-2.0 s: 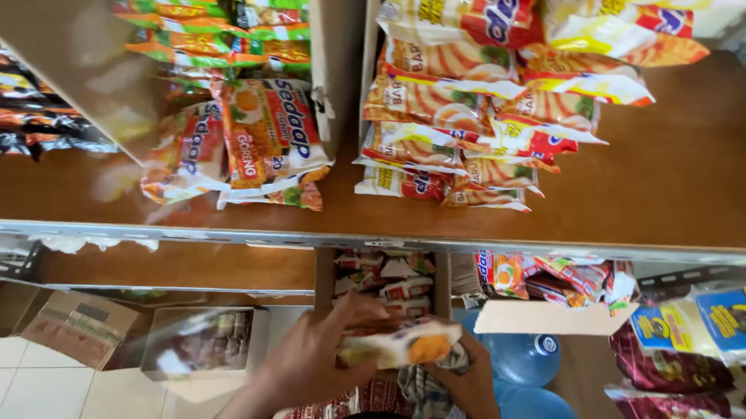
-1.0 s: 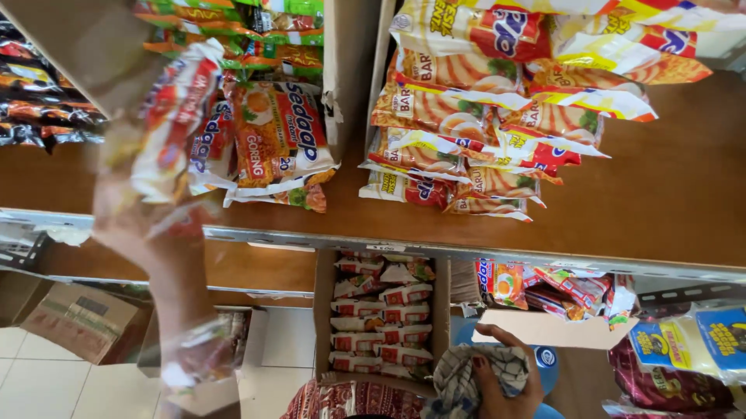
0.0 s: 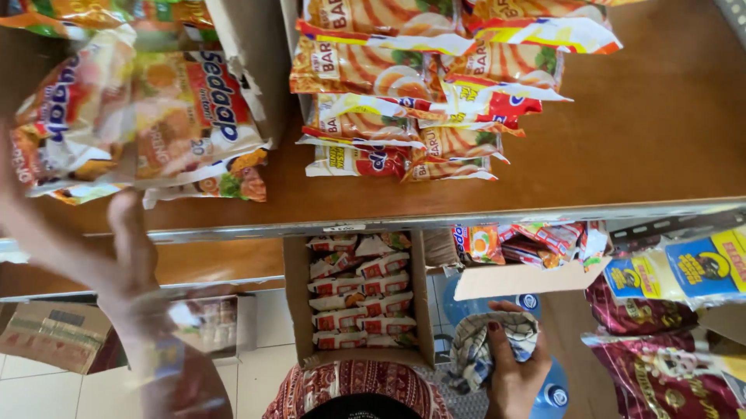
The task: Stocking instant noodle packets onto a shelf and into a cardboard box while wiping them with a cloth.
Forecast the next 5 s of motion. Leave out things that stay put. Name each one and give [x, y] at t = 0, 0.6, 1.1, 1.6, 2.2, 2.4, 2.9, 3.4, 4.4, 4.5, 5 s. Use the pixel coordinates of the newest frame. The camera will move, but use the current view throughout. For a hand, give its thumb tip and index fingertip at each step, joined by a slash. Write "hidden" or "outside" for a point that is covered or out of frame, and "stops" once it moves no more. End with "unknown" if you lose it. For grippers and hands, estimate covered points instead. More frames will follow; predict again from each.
checkered cloth: [487, 347] [464, 357] [461, 355] [422, 367] [423, 349] [433, 357] [474, 353] [473, 353] [432, 324] [435, 324] [436, 336]
Sedaap noodle packet: hidden hidden hidden [403, 323] [212, 241] [91, 189] [164, 99] stops
left hand: [138, 185]/[14, 144] [355, 255]/[347, 245] [350, 262]/[346, 247] [345, 339]/[337, 329] unknown
right hand: [494, 323]/[504, 307] [470, 332]/[478, 314] [463, 333]/[470, 316] [424, 343]/[438, 301] [414, 340]/[491, 297] [432, 338]/[496, 299] [479, 333]/[512, 308] [480, 331]/[498, 310] [427, 328]/[448, 299] [431, 326]/[449, 300] [430, 339]/[431, 301]

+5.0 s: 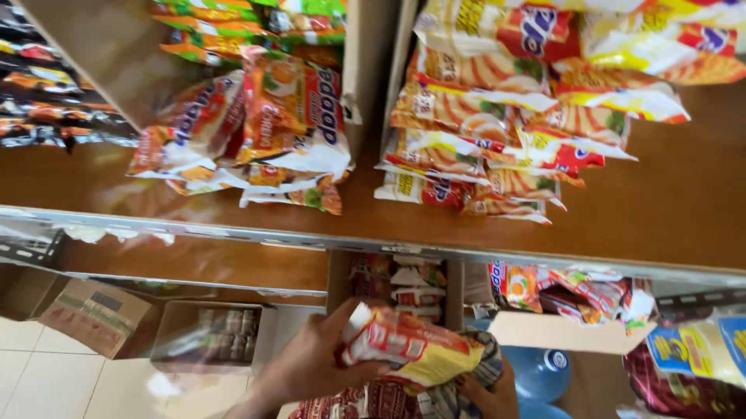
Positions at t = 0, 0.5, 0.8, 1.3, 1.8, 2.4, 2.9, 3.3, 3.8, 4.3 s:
checkered cloth: [469, 375] [470, 350] [477, 357] [522, 383] [516, 408] [497, 404] [463, 390] [473, 410] outside outside
Sedaap noodle packet: [410, 346] [189, 120] [207, 84] [241, 95] [241, 95] [241, 95] hidden hidden hidden hidden
Sedaap noodle packet: hidden hidden hidden hidden hidden hidden [433, 307] [435, 346] [436, 372] [435, 359]
left hand: [379, 374]/[376, 310] [160, 171]/[174, 143] [214, 137]/[187, 83] [354, 327]/[338, 298] [416, 310]/[430, 278] [409, 281]/[411, 277] [414, 307]/[430, 293] [400, 329]/[399, 324] [400, 322]/[402, 315] [405, 367]/[406, 320]
right hand: [462, 376]/[466, 338] [468, 347]/[473, 318] [476, 353]/[483, 323] [522, 372]/[532, 357] [517, 392]/[531, 377] [495, 386]/[508, 375] [461, 374]/[486, 351] [469, 390]/[502, 349] outside/[467, 390] [469, 403]/[474, 377]

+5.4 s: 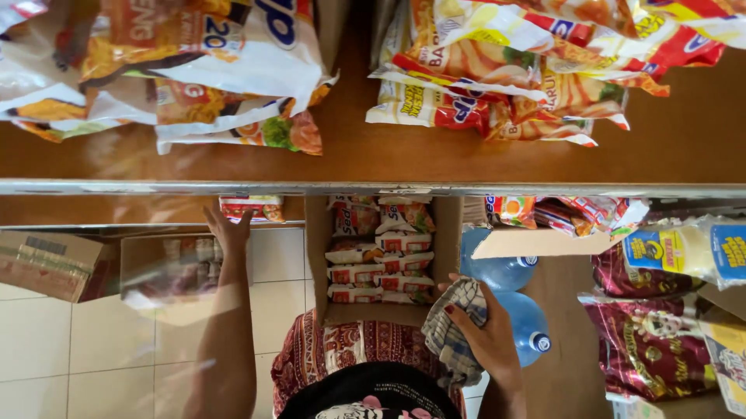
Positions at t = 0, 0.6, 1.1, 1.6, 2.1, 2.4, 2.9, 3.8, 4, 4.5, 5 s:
checkered cloth: [457, 328] [475, 326] [472, 324] [462, 330] [453, 332] [453, 329] [455, 321] [464, 332] [471, 337] [473, 336] [451, 337]
Sedaap noodle packet: [353, 253] [357, 249] [363, 237] [287, 279] [236, 216] [250, 210] [258, 208] stops
Sedaap noodle packets: hidden hidden hidden hidden hidden hidden hidden hidden hidden [430, 251] [410, 300]
left hand: [251, 209]/[213, 197] [355, 254]/[355, 247] [361, 239]/[362, 227] [231, 292]/[224, 264] [206, 223]/[207, 223] [224, 208]/[220, 209] [245, 209]/[211, 197] [385, 224]/[384, 224] [388, 226]/[389, 225] [413, 260]/[411, 247] [390, 322]/[380, 315]
right hand: [451, 305]/[453, 276] [471, 298]/[481, 272] [470, 302]/[480, 276] [458, 308]/[461, 279] [448, 310]/[450, 279] [447, 307]/[451, 277] [451, 300]/[458, 272] [457, 312]/[476, 286] [461, 315]/[477, 285] [462, 317]/[479, 288] [434, 349]/[458, 273]

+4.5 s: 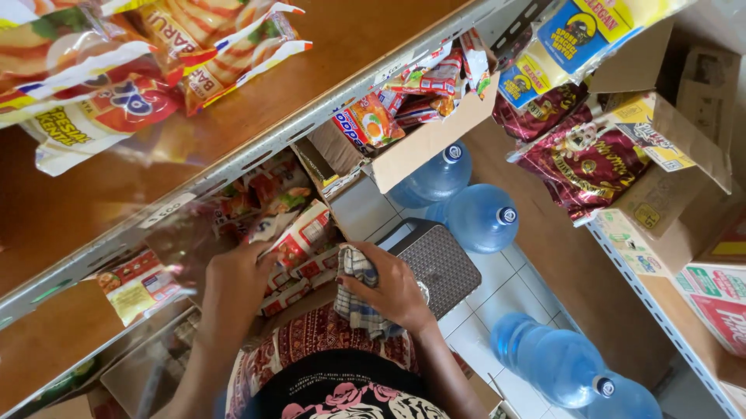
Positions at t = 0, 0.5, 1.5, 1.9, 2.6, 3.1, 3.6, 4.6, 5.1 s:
checkered cloth: [361, 291] [344, 304] [367, 272] [373, 263] [307, 296] [324, 294] [307, 290] [390, 233] [423, 241]
Sedaap noodle packets: [291, 236] [258, 308] [335, 274] [280, 251] [19, 411] [119, 334] [128, 324] [54, 323] [54, 323]
Sedaap noodle packet: hidden hidden hidden hidden hidden hidden hidden [312, 253] [294, 234]
left hand: [277, 255]/[271, 244] [251, 339]/[240, 338] [305, 358]/[261, 321] [274, 348]/[229, 272] [42, 397]/outside [88, 322]/[78, 326] [90, 301]/[65, 298] [329, 233]/[321, 222] [311, 235]/[297, 204]
right hand: [341, 281]/[346, 244] [334, 325]/[321, 242] [364, 274]/[352, 232] [359, 255]/[353, 227] [287, 286]/[277, 229] [304, 282]/[299, 226] [290, 280]/[282, 224] [378, 221]/[381, 188] [414, 222]/[416, 196]

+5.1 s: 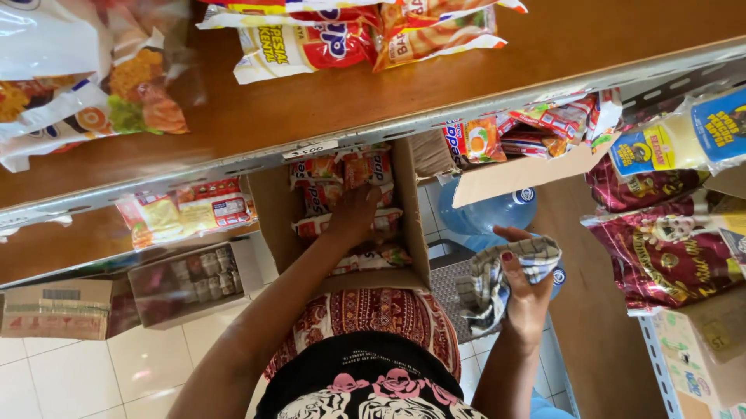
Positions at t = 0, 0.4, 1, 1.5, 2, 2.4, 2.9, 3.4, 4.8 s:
checkered cloth: [507, 277] [481, 269] [445, 282] [421, 276] [425, 280] [429, 274] [449, 279] [434, 281] [428, 276]
Sedaap noodle packet: [375, 221] [371, 220] [361, 226] [172, 219] [183, 203] [220, 204] stops
Sedaap noodle packet: hidden hidden hidden [312, 226] [312, 226] [312, 226] [339, 215] [297, 219] [162, 211]
left hand: [377, 225]/[376, 193] [358, 217]/[364, 202] [327, 235]/[319, 233] [152, 245]/[152, 247] [174, 191]/[154, 187] [277, 211]/[286, 203] [336, 205]/[334, 193] [270, 246]/[258, 217] [200, 199]/[156, 218]
right hand: [506, 256]/[514, 231] [480, 251]/[489, 225] [439, 261]/[444, 232] [408, 257]/[409, 225] [413, 255]/[416, 227] [418, 254]/[422, 225] [439, 258]/[446, 228] [423, 259]/[427, 229] [415, 256]/[419, 227]

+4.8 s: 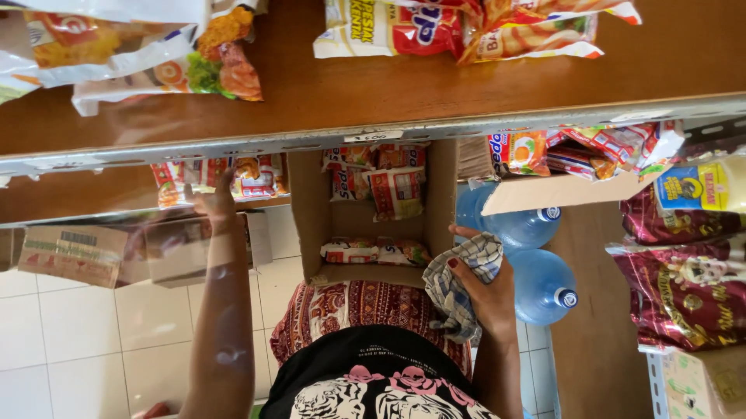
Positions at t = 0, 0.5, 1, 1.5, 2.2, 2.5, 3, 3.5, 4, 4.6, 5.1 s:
checkered cloth: [462, 282] [471, 282] [490, 292] [456, 273] [442, 269] [441, 272] [413, 257] [428, 272] [413, 269] [378, 255] [394, 264]
open cardboard noodle box: [373, 215] [373, 215] [373, 215] [368, 210] [356, 222] [358, 227] [336, 215] [355, 202] [344, 213] [321, 212] [329, 208]
Sedaap noodle packet: [396, 193] [396, 193] [397, 192] [332, 225] [111, 211] [136, 208] [93, 189] stops
Sedaap noodle packet: [349, 251] [349, 251] [349, 251] [349, 251] [349, 251] [349, 251] [349, 251] [357, 248] [346, 223] [119, 208] [140, 194]
left hand: [230, 171]/[185, 184] [392, 205]/[399, 168] [413, 195]/[403, 184] [309, 246]/[299, 211] [116, 221]/[126, 223] [141, 203]/[143, 209] [209, 219]/[189, 218] [362, 226]/[369, 221] [313, 227]/[314, 220] [92, 236]/[87, 230] [129, 190]/[105, 218]
right hand: [451, 260]/[459, 231] [463, 259]/[470, 230] [483, 264]/[499, 231] [435, 250]/[465, 234] [426, 249]/[450, 237] [425, 254]/[461, 244] [405, 244]/[432, 222] [420, 254]/[446, 232] [407, 251]/[430, 222] [371, 237]/[390, 209] [392, 243]/[413, 218]

